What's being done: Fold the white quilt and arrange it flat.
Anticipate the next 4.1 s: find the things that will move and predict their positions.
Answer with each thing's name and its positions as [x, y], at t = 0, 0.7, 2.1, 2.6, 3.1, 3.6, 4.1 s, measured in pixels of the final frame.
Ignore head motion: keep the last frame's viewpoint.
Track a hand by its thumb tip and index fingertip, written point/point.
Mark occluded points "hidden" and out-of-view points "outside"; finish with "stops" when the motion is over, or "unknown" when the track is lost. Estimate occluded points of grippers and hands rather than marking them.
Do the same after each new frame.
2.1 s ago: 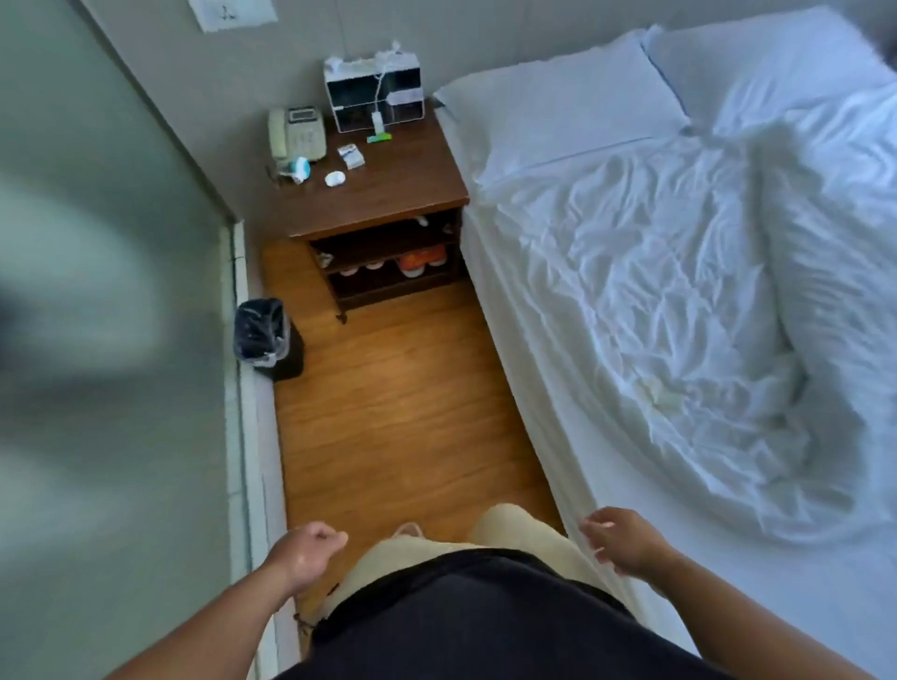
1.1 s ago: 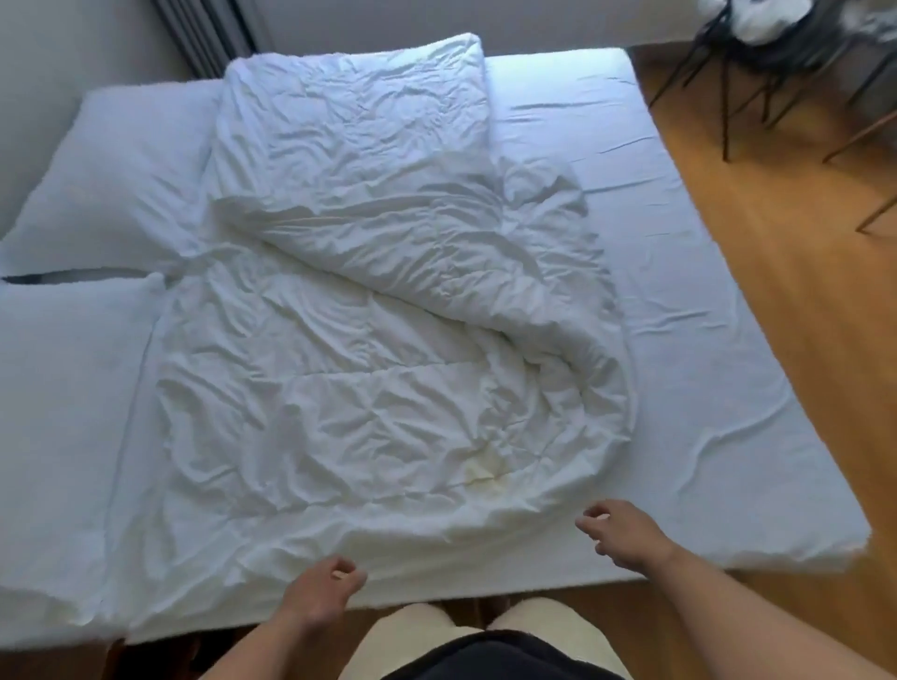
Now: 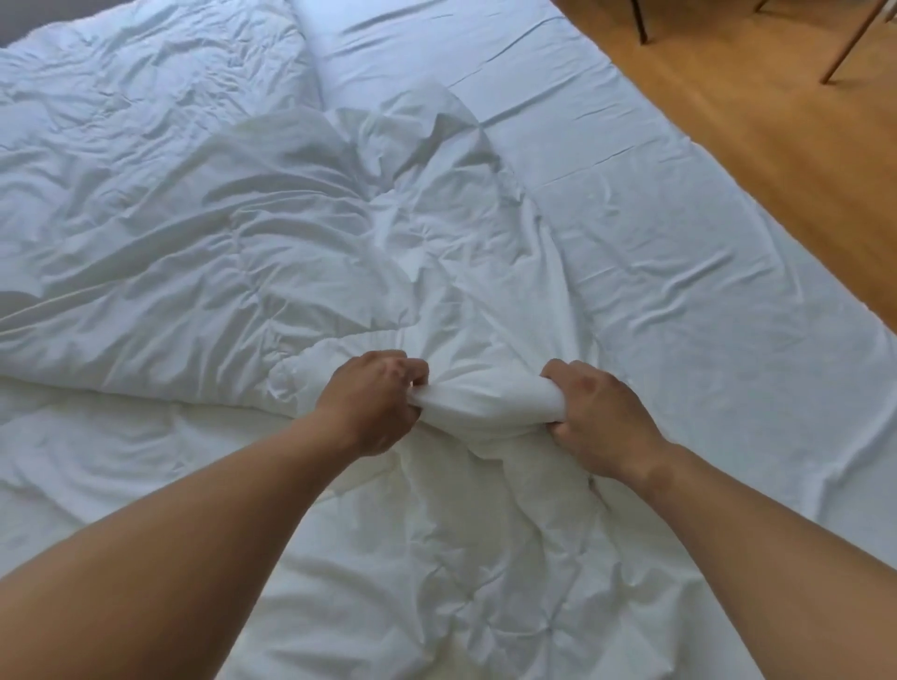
white quilt: [308, 280] [268, 345] [212, 368] [223, 415] [229, 396] [228, 411] [187, 387]
left hand: [412, 395]/[420, 387] outside/[301, 657] outside outside [190, 649]/[210, 611] outside outside
right hand: [553, 416]/[547, 392] outside outside outside outside outside outside

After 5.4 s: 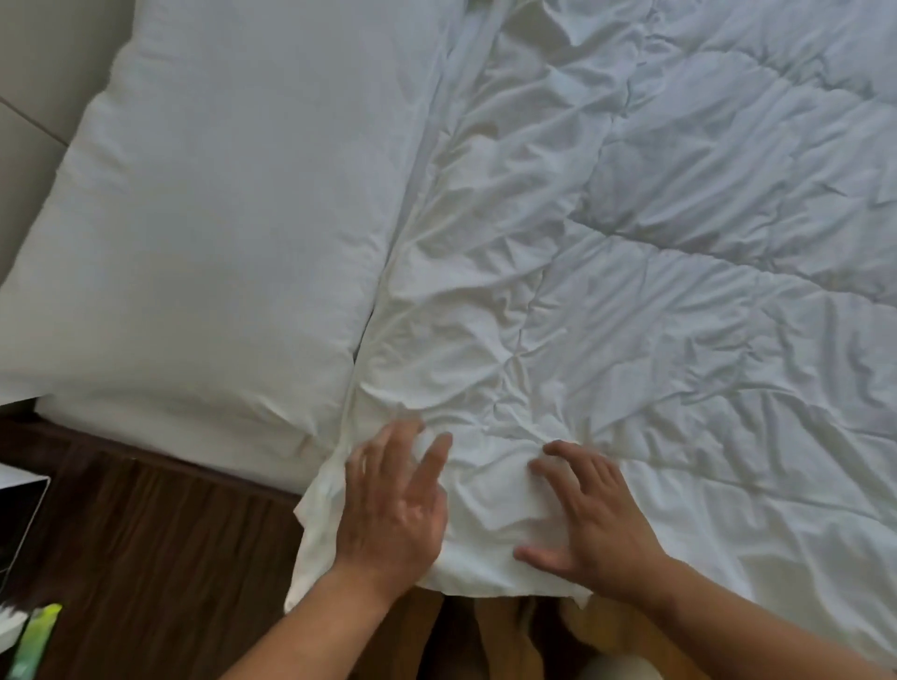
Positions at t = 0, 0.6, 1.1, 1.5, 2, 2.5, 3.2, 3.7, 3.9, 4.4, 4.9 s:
white quilt: [687, 238] [763, 304] outside outside outside outside outside outside outside [815, 77] [811, 50]
left hand: [440, 491]/[444, 434] [643, 544]/[639, 546] outside outside outside outside outside [691, 296]/[662, 241] [625, 323]/[580, 270] [652, 76]/[607, 59] [605, 49]/[565, 31]
right hand: [516, 551]/[535, 467] [735, 554]/[746, 569] outside outside outside outside outside [862, 400]/[859, 355] [723, 373]/[737, 338] [582, 173]/[604, 181] [573, 165]/[578, 169]

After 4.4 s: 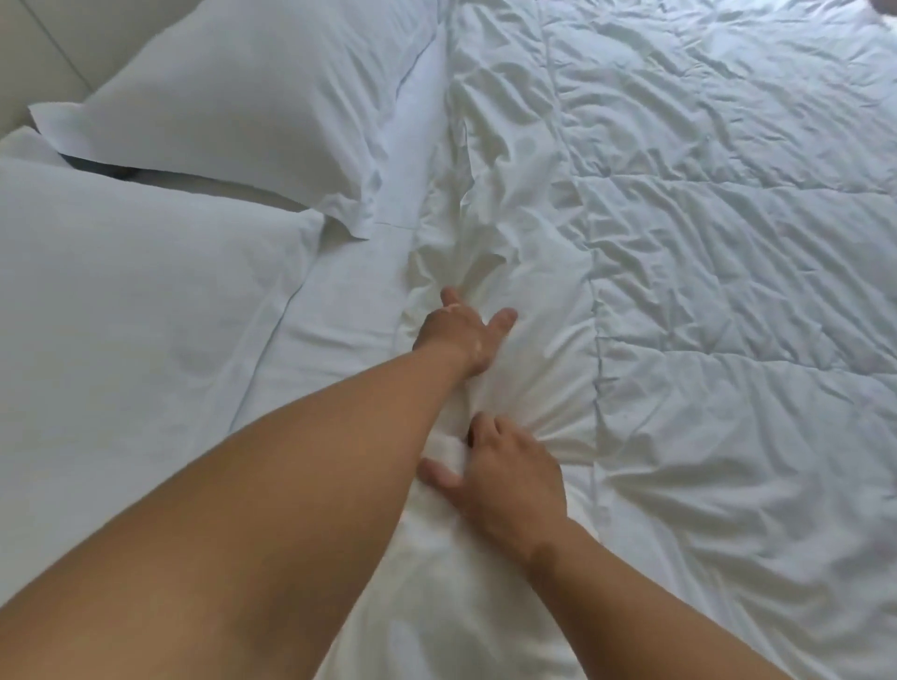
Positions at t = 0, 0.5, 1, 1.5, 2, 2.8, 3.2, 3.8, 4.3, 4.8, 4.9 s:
white quilt: [687, 315] [672, 285] [685, 323] [713, 399] [831, 546] outside outside outside outside hidden hidden
left hand: [506, 313]/[460, 293] [456, 285]/[415, 268] [466, 277]/[455, 251] outside/[336, 632] outside outside outside outside outside outside outside
right hand: [421, 451]/[468, 443] [395, 453]/[418, 442] [516, 395]/[541, 345] outside/[494, 612] outside outside outside outside outside unknown

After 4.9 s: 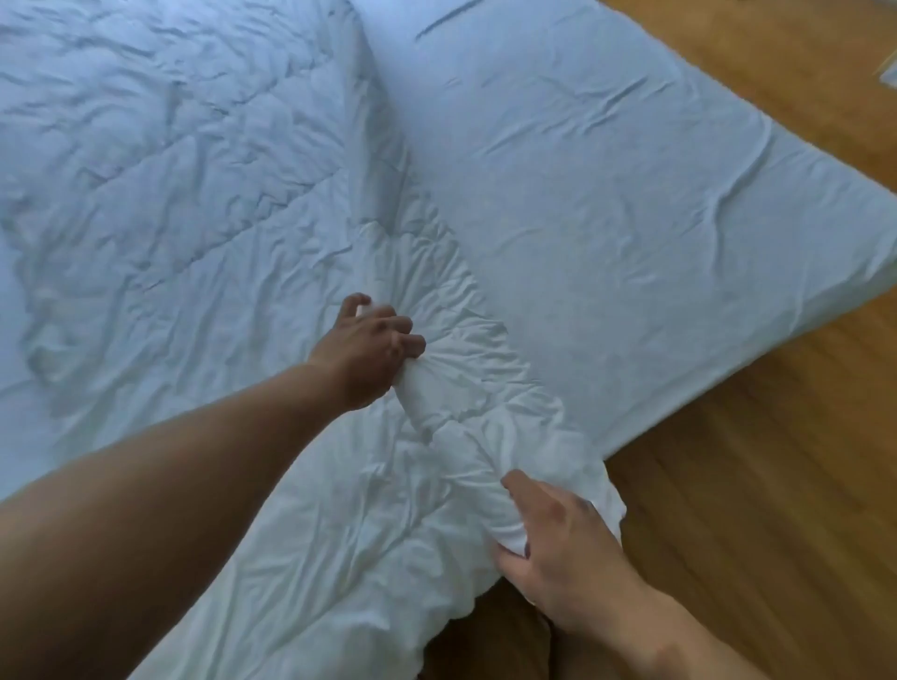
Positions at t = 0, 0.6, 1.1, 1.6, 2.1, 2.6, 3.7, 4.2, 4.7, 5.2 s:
white quilt: [238, 266] [218, 382] [203, 396] [205, 411] [192, 391] [244, 373] [194, 288] [209, 291] [186, 324] [149, 368]
left hand: [388, 358]/[410, 360] outside/[6, 621] outside outside outside [77, 530]/[75, 555] outside [26, 348]/outside [144, 535]/[124, 504] outside
right hand: [482, 542]/[498, 509] outside outside/[161, 667] [306, 670]/[265, 671] outside/[273, 621] [307, 591]/[332, 495] [185, 351]/[204, 307] [189, 348]/[207, 305] [215, 476]/[224, 414] outside/[345, 593]

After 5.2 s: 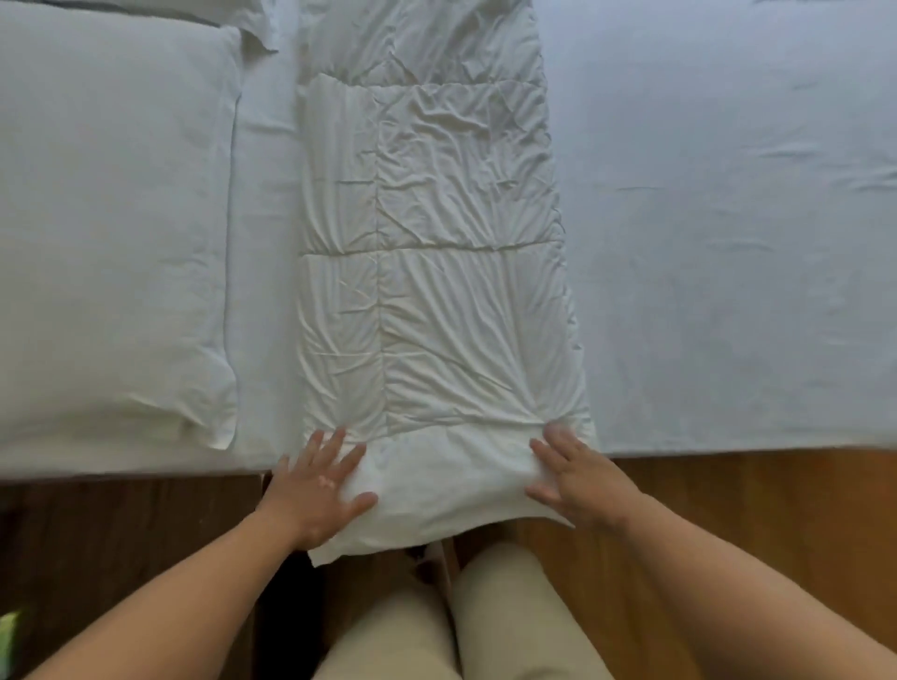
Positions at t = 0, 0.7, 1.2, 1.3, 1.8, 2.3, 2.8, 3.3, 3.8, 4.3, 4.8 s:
white quilt: [435, 182] outside stops
left hand: [377, 491]/[359, 438] [522, 584]/[479, 569] outside outside outside outside outside outside outside outside outside
right hand: [525, 485]/[538, 436] outside outside outside outside outside outside outside outside outside outside

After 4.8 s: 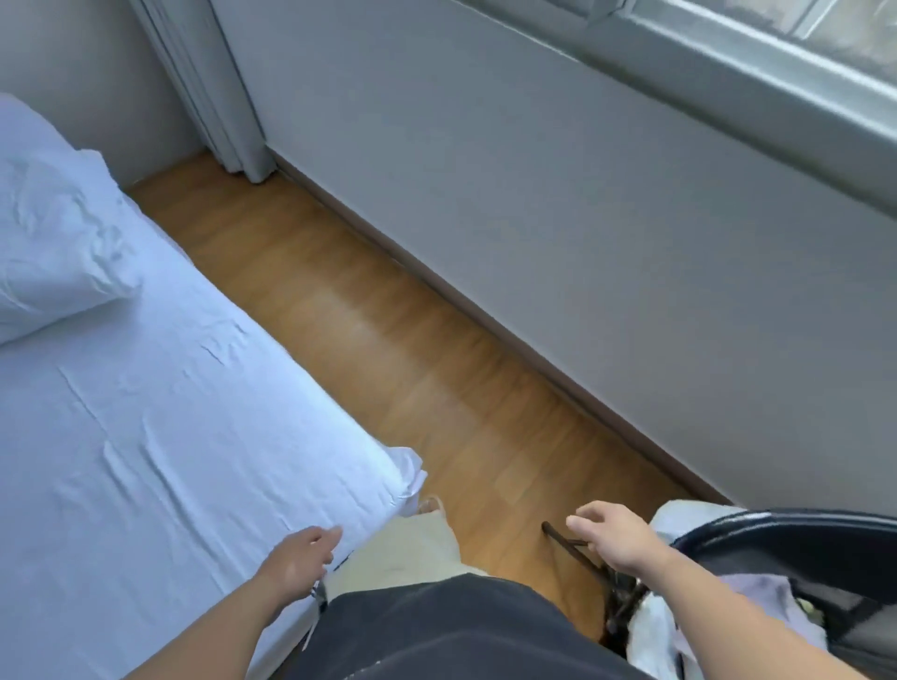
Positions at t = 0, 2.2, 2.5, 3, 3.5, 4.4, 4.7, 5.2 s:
white quilt: [56, 245] [56, 245] [56, 245] outside outside outside outside outside
left hand: [337, 524]/[336, 548] [56, 215]/[81, 233] [26, 242]/[26, 271] [15, 246]/[33, 278] outside outside outside outside
right hand: [567, 521]/[575, 521] [34, 165]/[50, 178] [43, 210]/[53, 224] [27, 231]/[49, 238] outside [3, 143]/[10, 148] [10, 156]/[24, 159] [18, 160]/[13, 161]

